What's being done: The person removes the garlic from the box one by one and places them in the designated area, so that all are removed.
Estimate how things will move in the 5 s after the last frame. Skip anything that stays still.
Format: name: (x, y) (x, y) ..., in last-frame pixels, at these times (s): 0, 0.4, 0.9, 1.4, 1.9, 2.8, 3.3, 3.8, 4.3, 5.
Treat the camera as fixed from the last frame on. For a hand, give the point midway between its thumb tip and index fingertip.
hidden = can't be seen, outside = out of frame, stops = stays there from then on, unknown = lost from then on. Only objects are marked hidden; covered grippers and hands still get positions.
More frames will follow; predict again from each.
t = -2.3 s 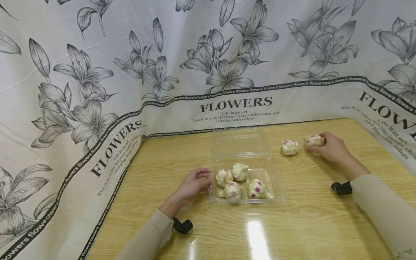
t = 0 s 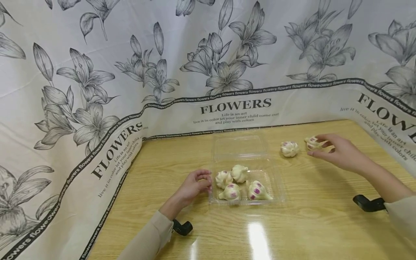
white garlic bulb with purple marks: (257, 191) (257, 191) (257, 191) (257, 191) (257, 189) (256, 188) (256, 186) (261, 181) (268, 174) (279, 170)
right hand: (317, 145) (289, 159) (269, 173) (260, 181) (260, 190) (256, 189) (256, 183) (263, 179) (271, 172) (283, 169)

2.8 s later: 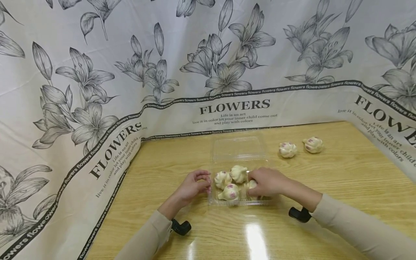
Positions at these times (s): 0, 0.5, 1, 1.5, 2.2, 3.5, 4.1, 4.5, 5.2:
white garlic bulb with purple marks: (255, 188) (255, 186) (260, 181) (267, 174) (278, 170) (299, 156) (327, 142) (339, 138) (336, 142)
right hand: (255, 189) (255, 183) (262, 179) (270, 173) (282, 169) (308, 155) (336, 141) (346, 136) (341, 139)

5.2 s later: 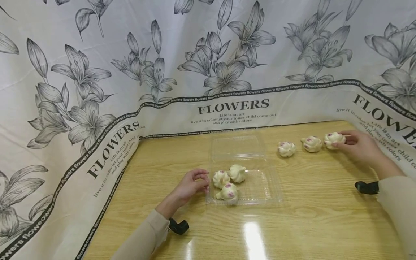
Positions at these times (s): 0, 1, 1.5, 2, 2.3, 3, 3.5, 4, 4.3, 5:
right hand: (340, 138) (346, 135) (351, 138) (353, 139) (353, 142) unknown

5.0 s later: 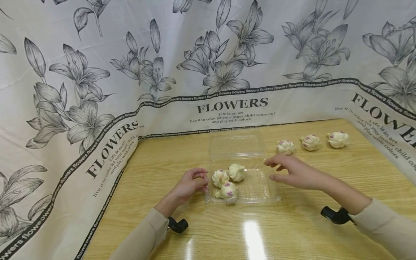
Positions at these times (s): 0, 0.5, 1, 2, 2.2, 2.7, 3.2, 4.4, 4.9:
white garlic bulb with purple marks: (228, 191) (228, 191) (228, 191) (228, 191) (227, 191) (226, 191) (225, 190) (229, 190) (240, 185)
right hand: (273, 170) (262, 178) (252, 183) (237, 188) (236, 188) (234, 186) (235, 186) (236, 184) (249, 179)

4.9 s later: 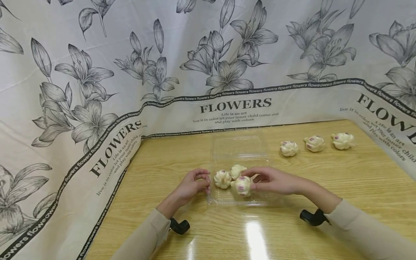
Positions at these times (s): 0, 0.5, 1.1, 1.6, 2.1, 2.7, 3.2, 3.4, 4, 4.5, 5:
white garlic bulb with purple marks: (243, 186) (258, 175) (272, 165) (285, 161) (294, 164) (301, 168) stops
right hand: (252, 180) (268, 172) (282, 163) (293, 159) (303, 161) (308, 165) (306, 168) (307, 168) (311, 163) (297, 162) (274, 170)

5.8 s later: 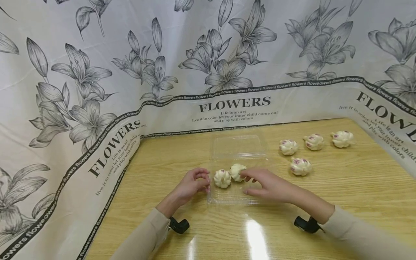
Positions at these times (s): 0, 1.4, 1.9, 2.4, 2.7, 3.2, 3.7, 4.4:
white garlic bulb with purple marks: (222, 178) (222, 183) (222, 185) (222, 186) (222, 185) (225, 181) (236, 175) (256, 167)
right hand: (247, 182) (228, 184) (228, 186) (228, 186) (228, 185) (231, 181) (243, 176) (264, 165)

